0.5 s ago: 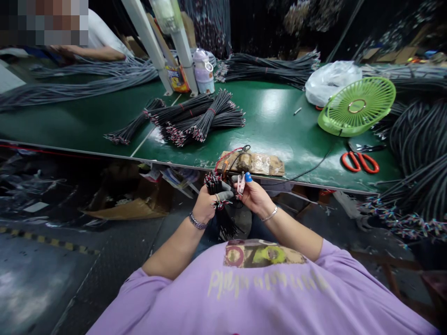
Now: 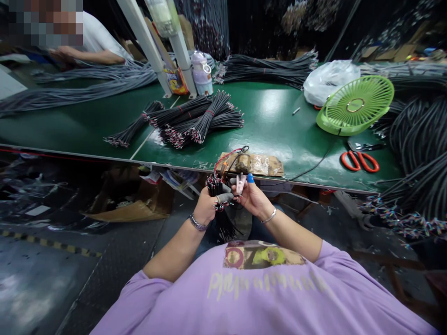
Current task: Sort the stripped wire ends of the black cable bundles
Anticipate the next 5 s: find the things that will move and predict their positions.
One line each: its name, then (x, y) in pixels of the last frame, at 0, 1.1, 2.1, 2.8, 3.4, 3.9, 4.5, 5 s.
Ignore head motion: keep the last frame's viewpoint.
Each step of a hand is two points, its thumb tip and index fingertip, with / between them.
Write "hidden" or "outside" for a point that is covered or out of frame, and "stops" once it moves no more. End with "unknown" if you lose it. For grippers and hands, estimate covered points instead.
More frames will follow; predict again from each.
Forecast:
black cable bundle with stripped ends: (220, 198) (219, 205) (225, 206) (224, 207) (224, 207) (214, 199) (221, 197) (219, 204)
left hand: (233, 195)/(228, 191) (232, 204)/(229, 202) (238, 210)/(235, 204) (236, 207)/(235, 205) (235, 211)/(232, 202) (229, 197)/(224, 192) (234, 195)/(230, 191) (233, 202)/(229, 198)
right hand: (249, 173)/(236, 181) (235, 216)/(238, 215) (239, 205)/(239, 201) (243, 201)/(242, 200) (238, 209)/(239, 208) (242, 181)/(240, 189) (244, 172)/(236, 181) (250, 182)/(243, 193)

